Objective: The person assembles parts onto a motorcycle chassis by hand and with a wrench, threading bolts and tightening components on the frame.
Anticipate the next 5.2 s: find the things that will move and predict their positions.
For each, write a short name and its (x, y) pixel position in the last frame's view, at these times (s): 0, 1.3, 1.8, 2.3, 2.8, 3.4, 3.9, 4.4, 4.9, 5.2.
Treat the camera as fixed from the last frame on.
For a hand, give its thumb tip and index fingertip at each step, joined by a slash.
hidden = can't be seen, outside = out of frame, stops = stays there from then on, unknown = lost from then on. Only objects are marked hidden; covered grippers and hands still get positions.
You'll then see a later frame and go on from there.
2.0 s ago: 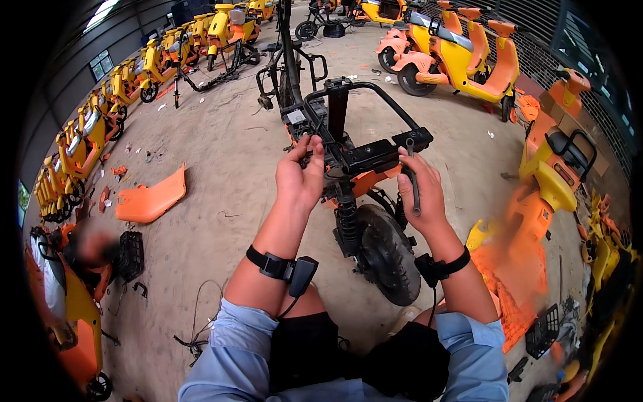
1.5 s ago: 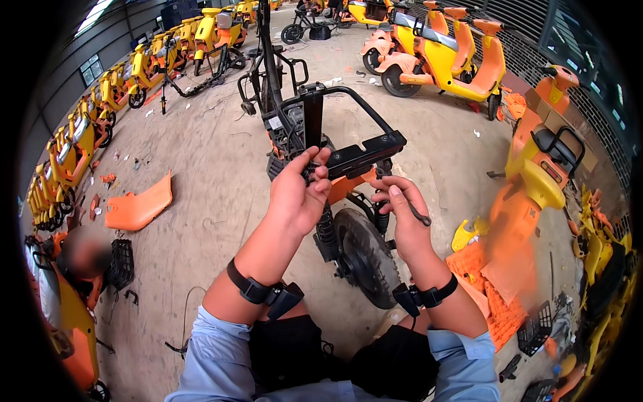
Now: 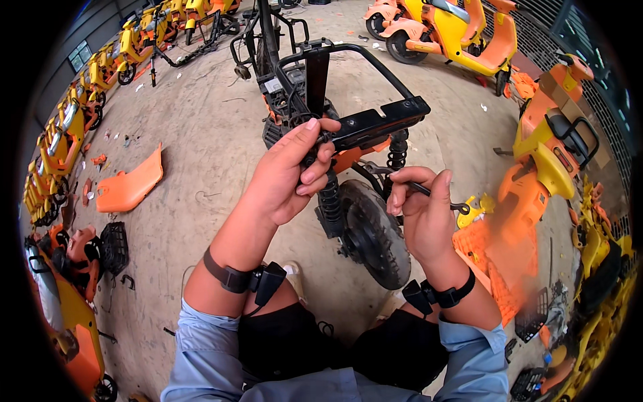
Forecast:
dark metal ring wrench: (430, 194) (399, 216) (399, 218) (399, 211) (403, 190) (379, 139) (372, 141) (357, 151) (361, 156) (413, 152)
left hand: (309, 121)/(335, 126) (356, 154)/(365, 170) (355, 156)/(365, 179) (356, 156)/(376, 165) (359, 143)/(359, 135) (328, 121)/(328, 113) (329, 123)/(331, 115) (332, 127)/(330, 113) (338, 126)/(334, 116) (337, 126)/(333, 111)
right hand: (447, 172)/(392, 176) (381, 213)/(388, 194) (379, 220)/(384, 202) (382, 211)/(386, 190) (383, 188)/(384, 158) (355, 134)/(347, 117) (349, 139)/(344, 120) (337, 142)/(338, 124) (341, 146)/(339, 126) (393, 131)/(389, 122)

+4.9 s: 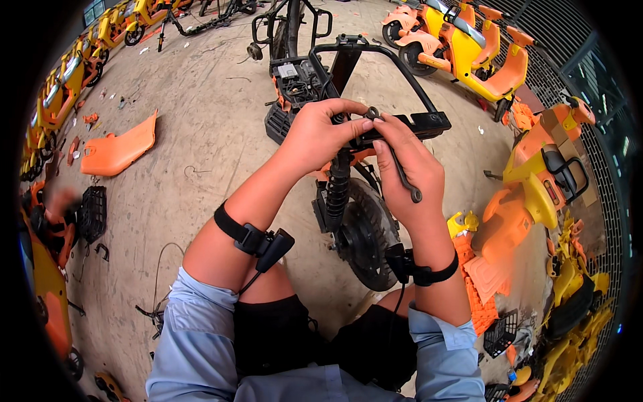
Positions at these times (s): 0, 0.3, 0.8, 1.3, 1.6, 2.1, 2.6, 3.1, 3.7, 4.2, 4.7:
dark metal ring wrench: (395, 158) (440, 163) (430, 169) (428, 171) (422, 168) (402, 155) stops
left hand: (369, 124)/(364, 113) (371, 124)/(366, 108) (365, 120)/(362, 113) (364, 117)/(361, 112) (364, 117)/(359, 111) (361, 115)/(358, 113) (364, 117)/(357, 111) (362, 120)/(357, 112) (359, 115)/(357, 109) (298, 89)/(307, 94) (364, 123)/(357, 113)
right hand: (377, 144)/(380, 124) (426, 140)/(423, 131) (431, 169)/(425, 150) (424, 175)/(419, 157) (419, 177)/(422, 144) (404, 158)/(410, 114) stops

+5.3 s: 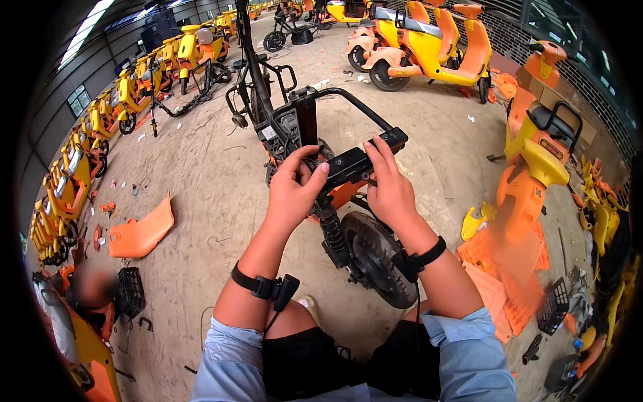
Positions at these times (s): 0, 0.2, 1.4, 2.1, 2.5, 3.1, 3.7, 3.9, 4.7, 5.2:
dark metal ring wrench: (373, 183) (372, 182) (372, 183) (370, 183) (365, 184) (365, 185) (367, 186) (369, 185) (383, 202) (454, 84)
right hand: (377, 186)/(368, 146) (376, 186)/(368, 145) (376, 187)/(368, 145) (374, 187)/(366, 147) (372, 185)/(366, 146) (373, 186)/(365, 147) (374, 187)/(367, 147) (376, 187)/(367, 147) (390, 207)/(363, 187) (433, 40)/(442, 15)

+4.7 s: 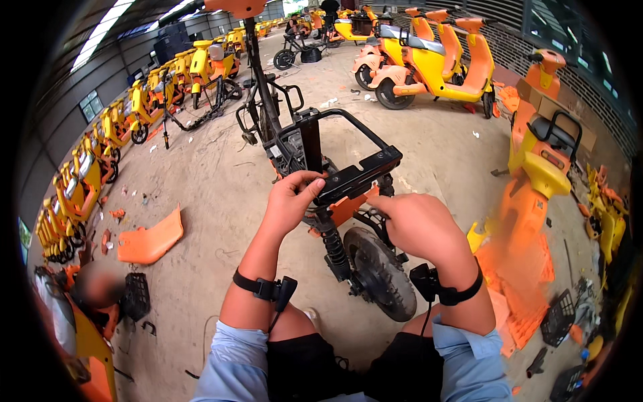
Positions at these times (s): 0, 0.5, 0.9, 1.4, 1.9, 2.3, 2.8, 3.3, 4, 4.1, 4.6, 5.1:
dark metal ring wrench: (383, 214) (449, 102) (467, 191) (369, 206) (367, 207) (366, 207) (398, 185) (399, 192) (371, 178) (368, 181) (363, 180) (365, 170)
left hand: (321, 182)/(319, 179) (336, 179)/(334, 174) (334, 180)/(333, 176) (328, 178)/(332, 177) (332, 180)/(327, 175) (329, 179)/(326, 174) (330, 178)/(330, 176) (328, 181)/(328, 175) (327, 187)/(324, 176) (328, 187)/(325, 176) (329, 186)/(325, 176) (326, 182)/(327, 171)
right hand: (389, 219)/(365, 200) (428, 61)/(438, 35) (459, 171)/(459, 158) (373, 208)/(362, 165) (372, 208)/(362, 167) (372, 208)/(361, 167) (386, 186)/(384, 168) (408, 172)/(387, 186) (365, 174)/(360, 170) (364, 177)/(358, 171) (363, 174)/(355, 172) (366, 163)/(360, 163)

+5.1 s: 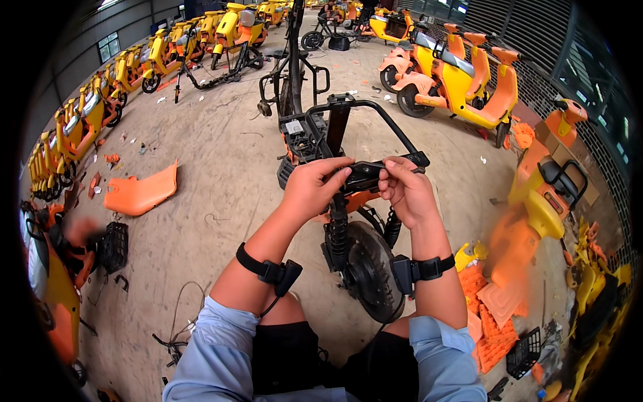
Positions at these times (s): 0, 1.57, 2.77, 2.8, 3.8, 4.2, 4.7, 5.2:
dark metal ring wrench: (388, 168) (361, 196) (307, 163) (306, 160) (345, 130) (369, 170) (362, 188) (368, 200)
left hand: (348, 171)/(350, 160) (347, 192)/(352, 162) (319, 148)/(344, 159) (317, 146)/(343, 158) (354, 140)/(341, 134) (376, 178)/(365, 166) (362, 190)/(361, 176) (365, 203)/(367, 183)
right hand: (391, 161)/(384, 160) (341, 233)/(356, 197) (364, 202)/(379, 169) (362, 202)/(377, 168) (361, 203)/(366, 169) (370, 213)/(370, 181) (388, 223)/(390, 194) (365, 203)/(366, 170)

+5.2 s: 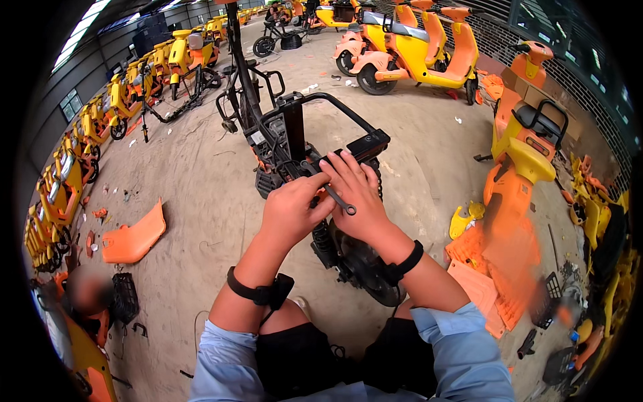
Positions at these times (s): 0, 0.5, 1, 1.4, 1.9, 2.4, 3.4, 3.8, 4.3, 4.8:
dark metal ring wrench: (333, 193) (331, 192) (264, 192) (277, 183) (274, 184) (274, 185) (266, 165) (281, 151) (327, 119) (349, 159)
left hand: (331, 196)/(327, 176) (336, 190)/(328, 175) (266, 175)/(287, 174) (277, 167)/(299, 167) (274, 170)/(292, 168) (282, 167)/(293, 166) (263, 153)/(283, 162) (279, 132)/(282, 147) (319, 135)/(306, 137) (339, 166)/(327, 162)
right hand: (334, 196)/(324, 163) (335, 192)/(324, 161) (344, 185)/(361, 138) (409, 135)/(471, 110) (394, 224)/(391, 139) (311, 155)/(297, 97) (317, 199)/(321, 158) (322, 199)/(323, 157) (329, 196)/(323, 155) (332, 196)/(323, 165)

